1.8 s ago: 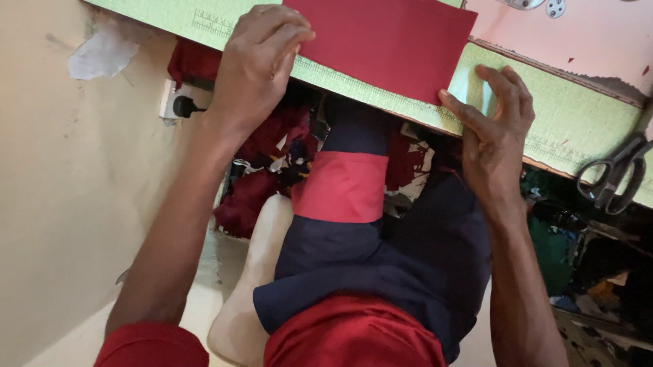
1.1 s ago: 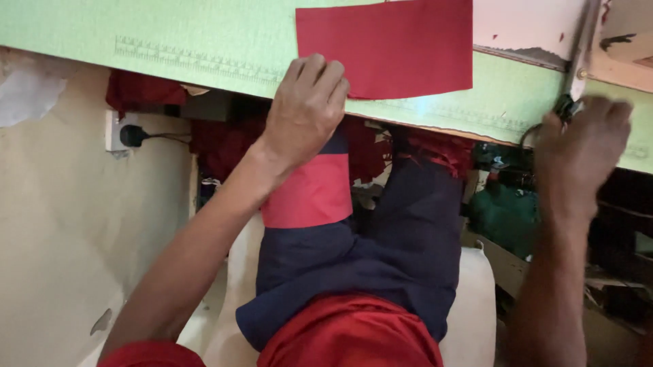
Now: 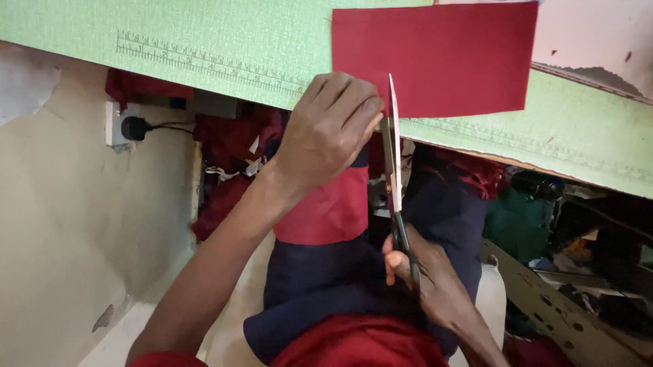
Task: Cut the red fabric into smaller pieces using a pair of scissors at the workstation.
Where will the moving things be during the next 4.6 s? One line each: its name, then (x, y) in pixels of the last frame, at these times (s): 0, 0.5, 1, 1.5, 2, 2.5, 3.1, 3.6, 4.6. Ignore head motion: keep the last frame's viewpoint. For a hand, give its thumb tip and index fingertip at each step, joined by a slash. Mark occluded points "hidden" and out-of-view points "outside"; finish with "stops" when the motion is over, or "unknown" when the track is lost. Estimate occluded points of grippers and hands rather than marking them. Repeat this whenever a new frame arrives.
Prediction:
black-handled scissors: (396, 194) (394, 186) (378, 162) (365, 152) (443, 205) (424, 228) (398, 155) (397, 156) (369, 120)
red fabric piece: (433, 61) (431, 62) (419, 69) (424, 75) (443, 53) (341, 25) (346, 38) (344, 37) (334, 62)
left hand: (380, 103)/(375, 101) (360, 96)/(354, 103) (352, 104)/(348, 110) (358, 123)/(350, 132) (427, 75)/outside (365, 43)/outside (370, 59)/outside (368, 50)/outside (353, 39)/outside
right hand: (390, 252)/(387, 261) (387, 245)/(392, 263) (378, 217)/(389, 247) (378, 195)/(392, 232) (430, 240)/(415, 255) (438, 265)/(414, 292) (390, 232)/(391, 239) (397, 230)/(403, 250) (371, 208)/(382, 227)

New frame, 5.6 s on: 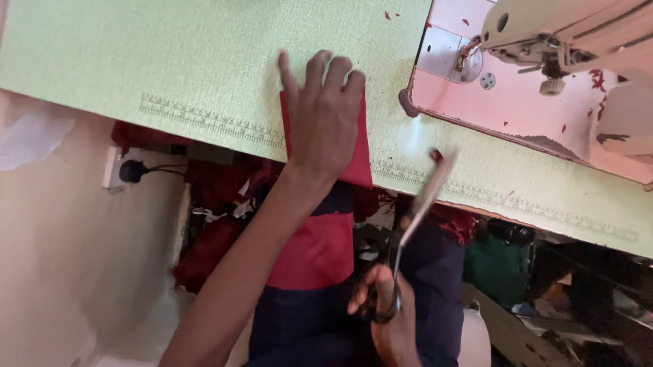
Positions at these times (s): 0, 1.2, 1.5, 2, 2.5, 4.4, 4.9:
black-handled scissors: (408, 226) (543, 188) (589, 164) stops
red fabric piece: (332, 133) (323, 97) (308, 83) (315, 123) hidden hidden hidden
red fabric piece: (316, 252) (316, 252) (316, 252) (316, 252) (316, 252) (331, 167) (360, 181)
left hand: (350, 89)/(354, 84) (354, 29)/outside (295, 98)/(299, 86) (314, 153)/(305, 122) outside unknown
right hand: (384, 270)/(368, 288) (511, 213)/(508, 229) (485, 190)/(504, 183) (335, 126)/(327, 118) outside/(383, 26) (345, 289)/(350, 268) (378, 285)/(397, 234)

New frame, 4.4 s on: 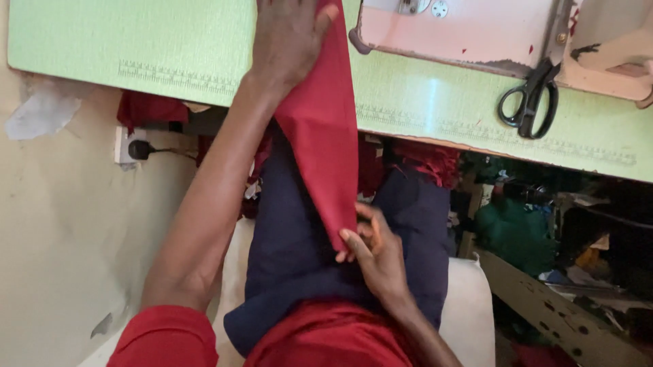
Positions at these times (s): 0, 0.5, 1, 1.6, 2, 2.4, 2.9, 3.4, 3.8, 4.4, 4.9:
black-handled scissors: (548, 61) (548, 61) (548, 61) (548, 61) (548, 61) (548, 61) (548, 61) (548, 61) (548, 61) (548, 61) (561, 85)
red fabric piece: (321, 112) (316, 81) (312, 48) (310, 62) (302, 52) (321, 45) (315, 43) (317, 54) (318, 55) (350, 55) (376, 58)
right hand: (344, 229)/(349, 211) (357, 199)/(373, 151) (349, 130)/(362, 109) (340, 130)/(361, 109) (329, 160)/(345, 114) (367, 119)/(361, 97) (410, 90)/(383, 86) (410, 96)/(378, 90) (413, 98)/(382, 91) (449, 91)/(437, 80) (534, 130)/(547, 133)

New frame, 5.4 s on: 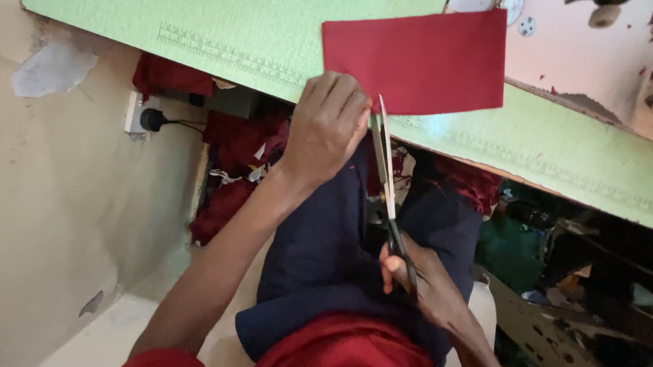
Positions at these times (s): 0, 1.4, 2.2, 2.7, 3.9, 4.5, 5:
black-handled scissors: (389, 202) (377, 146) (382, 189) (466, 219) (423, 165) (426, 168) (412, 142)
red fabric piece: (416, 65) (413, 61) (430, 53) (358, 31) (369, 44) (369, 47) (359, 55)
left hand: (365, 103)/(364, 106) (355, 91)/(346, 96) (357, 83)/(354, 87) (357, 55)/outside (405, 43)/outside (398, 43)/outside (385, 25)/outside
right hand: (389, 257)/(383, 267) (377, 200)/(386, 226) (378, 249)/(382, 261) (434, 258)/(421, 275) (412, 236)/(408, 245) (418, 233)/(421, 256) (402, 215)/(412, 235)

